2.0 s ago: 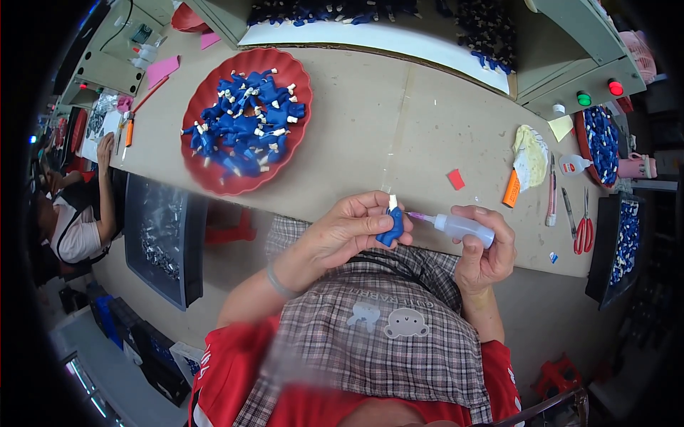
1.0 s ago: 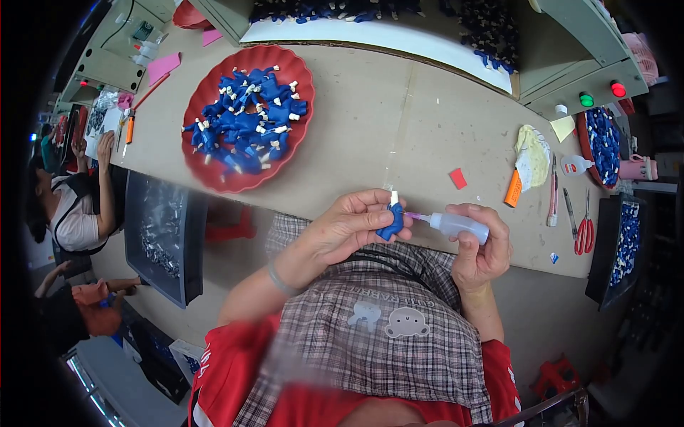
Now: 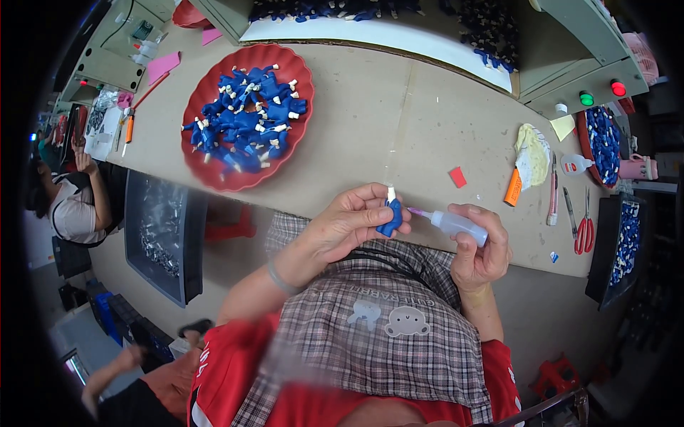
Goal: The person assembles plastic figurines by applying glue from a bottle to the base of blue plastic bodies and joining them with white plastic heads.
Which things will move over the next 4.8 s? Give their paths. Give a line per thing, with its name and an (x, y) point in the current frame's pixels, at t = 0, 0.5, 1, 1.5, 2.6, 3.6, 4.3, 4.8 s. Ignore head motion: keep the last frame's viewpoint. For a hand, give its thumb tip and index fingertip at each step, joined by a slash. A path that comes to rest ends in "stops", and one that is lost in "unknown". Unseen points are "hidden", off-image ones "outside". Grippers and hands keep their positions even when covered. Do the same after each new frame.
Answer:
blue figurine body with white neck: (391, 216) (391, 213) (390, 214) (392, 209) (387, 208) (379, 194) (386, 205) (393, 204)
translucent glue bottle with purple nozzle: (458, 226) (459, 220) (458, 221) (457, 214) (489, 66) (451, 193) (442, 197) (438, 216)
small blue figurine arm: hidden hidden hidden hidden hidden (411, 188) (408, 202) (407, 199)
left hand: (387, 210)/(399, 201) (386, 207)/(398, 196) (385, 209)/(398, 198) (386, 204)/(398, 193) (382, 203)/(393, 193) (374, 191)/(387, 177) (381, 203)/(393, 187) (393, 211)/(399, 186)
right hand: (455, 232)/(471, 208) (456, 225)/(470, 202) (455, 226)/(470, 203) (452, 217)/(468, 197) (488, 67)/(490, 60) (421, 195)/(421, 187) (416, 199)/(417, 193) (412, 204)/(421, 200)

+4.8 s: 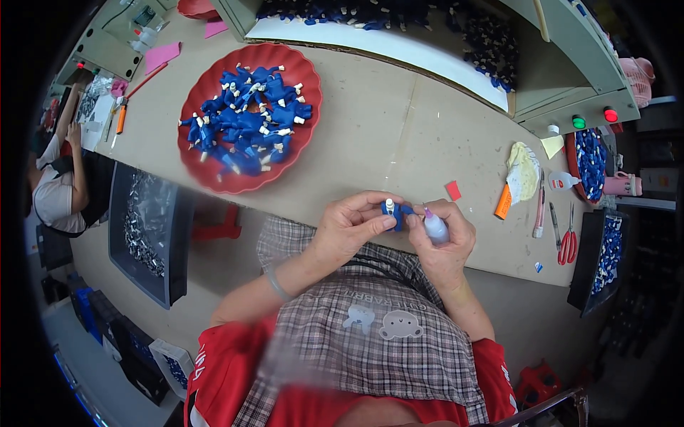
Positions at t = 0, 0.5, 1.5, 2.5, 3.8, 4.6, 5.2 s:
blue figurine body with white neck: (392, 215) (392, 216) (404, 224) (408, 204) (405, 216) (409, 210) (402, 217)
translucent glue bottle with purple nozzle: (435, 227) (429, 237) (438, 235) (443, 215) (443, 220) (447, 212) (444, 210)
left hand: (391, 221)/(398, 197) (390, 225)/(401, 204) (398, 236)/(403, 215) (399, 215)/(404, 191) (393, 233)/(395, 218) (395, 234)/(398, 216) (394, 228)/(405, 205)

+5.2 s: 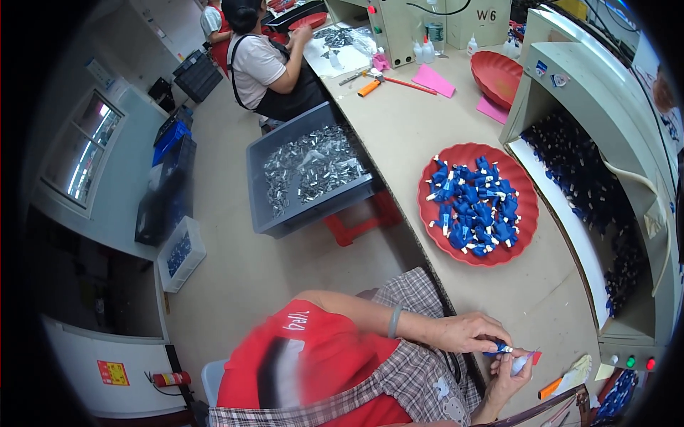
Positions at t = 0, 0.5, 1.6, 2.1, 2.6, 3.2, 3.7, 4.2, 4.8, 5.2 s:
blue figurine body with white neck: (498, 348) (494, 348) (494, 341) (491, 341) (490, 341) (490, 342) (490, 343) (489, 341) (489, 340) (490, 334)
translucent glue bottle with purple nozzle: (519, 364) (513, 357) (534, 370) (523, 371) (521, 371) stops
left hand: (494, 350)/(510, 343) (492, 352)/(510, 342) (493, 335)/(508, 334) (493, 333)/(504, 333) (493, 333)/(503, 334) (493, 333)/(503, 336) (493, 337)/(501, 338) (492, 335)/(501, 334) (492, 334)/(500, 332) (490, 334)/(501, 326)
right hand: (507, 352)/(510, 352) (501, 348)/(519, 339) (530, 366)/(552, 357) (522, 372)/(543, 360) (520, 369)/(541, 358) (519, 370)/(540, 358) (516, 372)/(538, 362) (511, 372)/(536, 364) stops

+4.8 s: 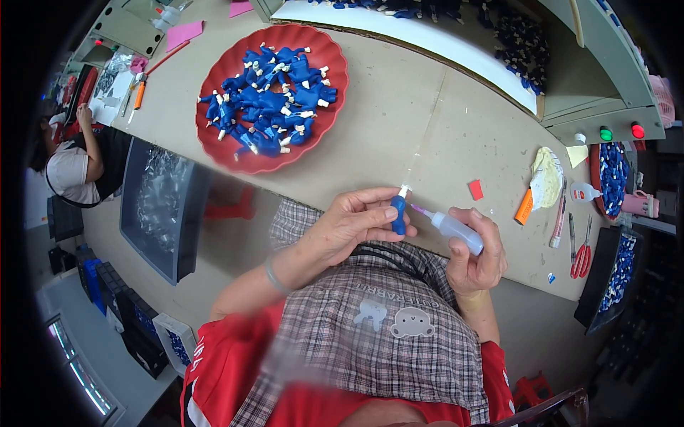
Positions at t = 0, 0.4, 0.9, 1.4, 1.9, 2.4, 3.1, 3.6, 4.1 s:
translucent glue bottle with purple nozzle: (457, 232) (455, 232) (454, 231) (452, 232) (453, 228) (479, 196) (504, 82) (424, 31) (364, 4)
right hand: (446, 238)/(476, 209) (442, 238)/(471, 210) (441, 239)/(472, 209) (441, 236)/(468, 208) (442, 231)/(466, 203) (468, 197)/(481, 180) (484, 80)/(487, 79) (410, 32)/(414, 26) (362, 5)/outside

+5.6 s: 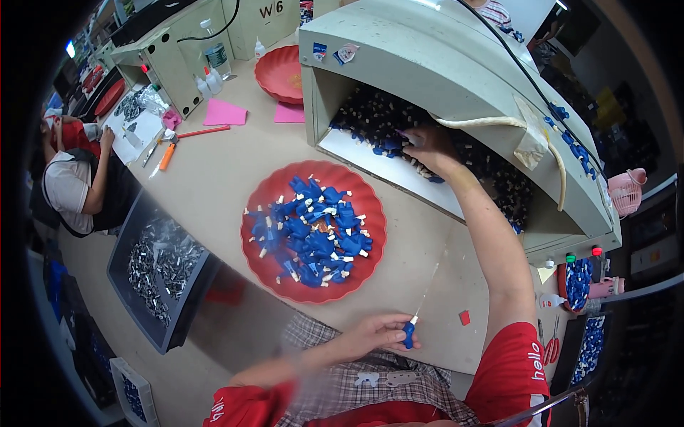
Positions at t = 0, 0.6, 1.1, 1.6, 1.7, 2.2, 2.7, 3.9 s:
translucent glue bottle with purple nozzle: (415, 139) (417, 163) (413, 164) (388, 130) (379, 138) (382, 140) (400, 135) (437, 262)
right hand: (408, 151)/(403, 131) (415, 168)/(408, 156) (413, 169)/(407, 157) (376, 141)/(384, 120) (370, 144)/(381, 118) (374, 148)/(382, 132) (393, 139)/(397, 125) (427, 263)/(426, 251)

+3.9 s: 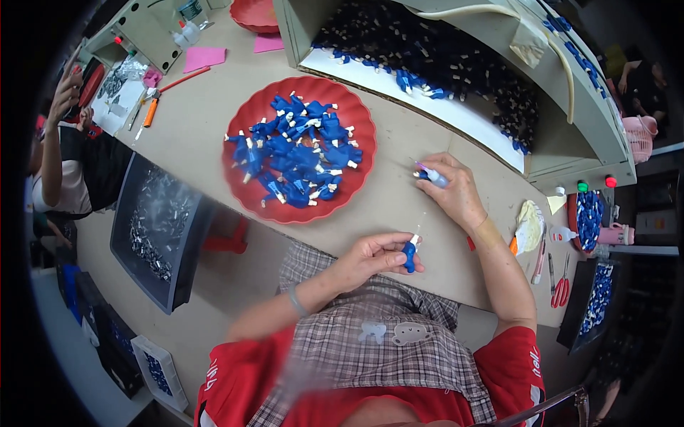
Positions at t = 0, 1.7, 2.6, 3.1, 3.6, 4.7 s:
blue figurine body with white neck: (409, 255) (391, 253) (366, 238) (367, 230) (385, 231) (417, 267)
translucent glue bottle with purple nozzle: (436, 178) (426, 195) (426, 221) (432, 244) (439, 256) (450, 288)
small blue figurine arm: hidden hidden hidden (408, 248) (420, 257) (425, 268)
left hand: (402, 255)/(418, 239) (384, 252)/(398, 237) (365, 238)/(375, 220) (366, 230)/(376, 207) (385, 231)/(397, 212) (414, 268)/(420, 249)
right hand: (424, 179)/(423, 166) (422, 199)/(412, 187) (411, 230)/(408, 225) (415, 254)/(413, 251) (425, 267)/(425, 258) (428, 276)/(437, 270)

